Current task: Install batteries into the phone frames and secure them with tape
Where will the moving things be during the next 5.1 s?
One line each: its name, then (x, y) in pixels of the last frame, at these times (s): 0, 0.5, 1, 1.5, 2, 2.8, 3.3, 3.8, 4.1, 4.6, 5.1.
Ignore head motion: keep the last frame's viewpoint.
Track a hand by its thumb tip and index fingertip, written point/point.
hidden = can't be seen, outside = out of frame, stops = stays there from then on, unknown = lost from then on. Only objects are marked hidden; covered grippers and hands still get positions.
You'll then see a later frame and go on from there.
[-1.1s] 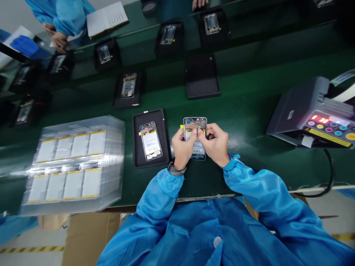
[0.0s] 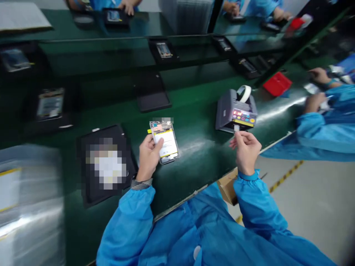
phone frame with white battery fitted: (165, 140) (168, 142) (168, 143) (170, 140) (167, 139) (169, 138) (167, 138) (160, 137) (159, 138) (170, 125) hidden
small piece of white tape: (237, 128) (239, 129) (234, 132) (189, 145) (176, 149) (176, 149) hidden hidden hidden hidden hidden
left hand: (168, 139)/(162, 135) (170, 140)/(165, 135) (170, 140)/(166, 136) (175, 145)/(167, 135) (174, 144)/(166, 134) (173, 144)/(165, 133) (171, 144)/(164, 132) (165, 141)/(157, 131) (170, 143)/(156, 133) (175, 135)/(166, 122) unknown
right hand: (235, 131)/(235, 134) (240, 127)/(243, 133) (235, 131)/(238, 135) (191, 145)/(195, 147) (178, 149)/(183, 151) (174, 152)/(180, 145) (168, 149)/(173, 146) (164, 152)/(169, 143) (163, 153)/(166, 145) (170, 136)/(171, 134) (172, 134)/(180, 138)

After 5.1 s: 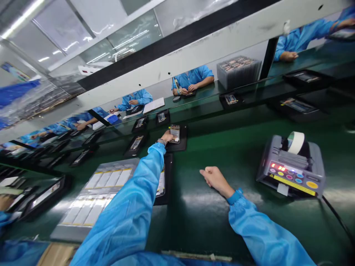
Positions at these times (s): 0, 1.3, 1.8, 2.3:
right hand: (199, 171)/(208, 178) (200, 176)/(207, 180) (200, 172)/(205, 177) (206, 162)/(214, 172)

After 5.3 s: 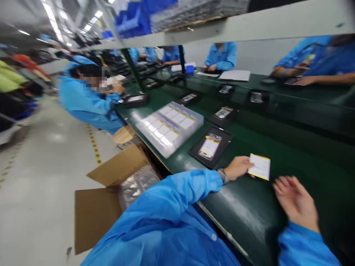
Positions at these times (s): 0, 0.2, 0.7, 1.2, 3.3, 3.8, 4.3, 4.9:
white battery with yellow edges: (259, 166) (262, 167) (259, 163) (261, 162) (265, 158) (260, 146) (250, 160) (252, 163)
open phone frame: outside outside outside outside hidden (285, 151) (256, 160) (256, 161)
left hand: (257, 167)/(258, 165) (260, 166)/(259, 164) (258, 164)/(257, 161) (268, 147)/(262, 158) (263, 157)/(264, 157) (258, 145)/(258, 142) (252, 160)/(246, 154) (253, 164)/(245, 160)

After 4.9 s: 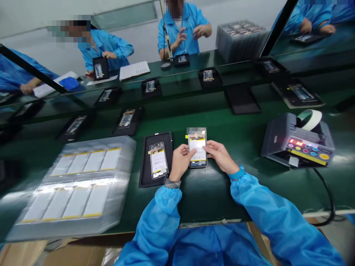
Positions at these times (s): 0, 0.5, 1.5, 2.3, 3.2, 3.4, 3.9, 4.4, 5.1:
white battery with yellow edges: (197, 149) (195, 156) (197, 160) (197, 158) (199, 151) stops
small piece of white tape: (294, 161) (294, 161) (294, 161) (294, 161) (294, 161) (294, 161) (295, 161) (216, 163) (208, 159)
left hand: (199, 150)/(192, 150) (194, 145)/(195, 148) (198, 147)/(198, 151) (198, 147)/(198, 152) (200, 149)/(197, 146) stops
right hand: (202, 146)/(202, 145) (195, 147)/(195, 145) (197, 148)/(200, 151) (199, 148)/(203, 152) (306, 164)/(306, 170) (299, 160)/(299, 168) (297, 160)/(303, 170) (218, 164)/(221, 166) (208, 161)/(211, 163)

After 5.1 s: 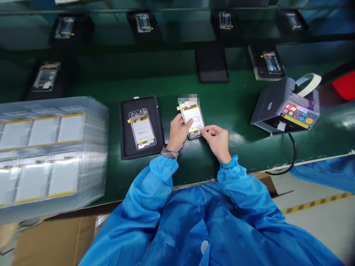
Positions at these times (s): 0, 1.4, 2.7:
white battery with yellow edges: (193, 119) (193, 120) (191, 68)
open phone frame: (192, 118) (192, 118) (192, 64)
left hand: (196, 119)/(190, 115) (197, 119)/(190, 113) (198, 60)/(191, 63)
right hand: (200, 129)/(202, 132) (194, 127)/(199, 125) (230, 75)/(230, 74)

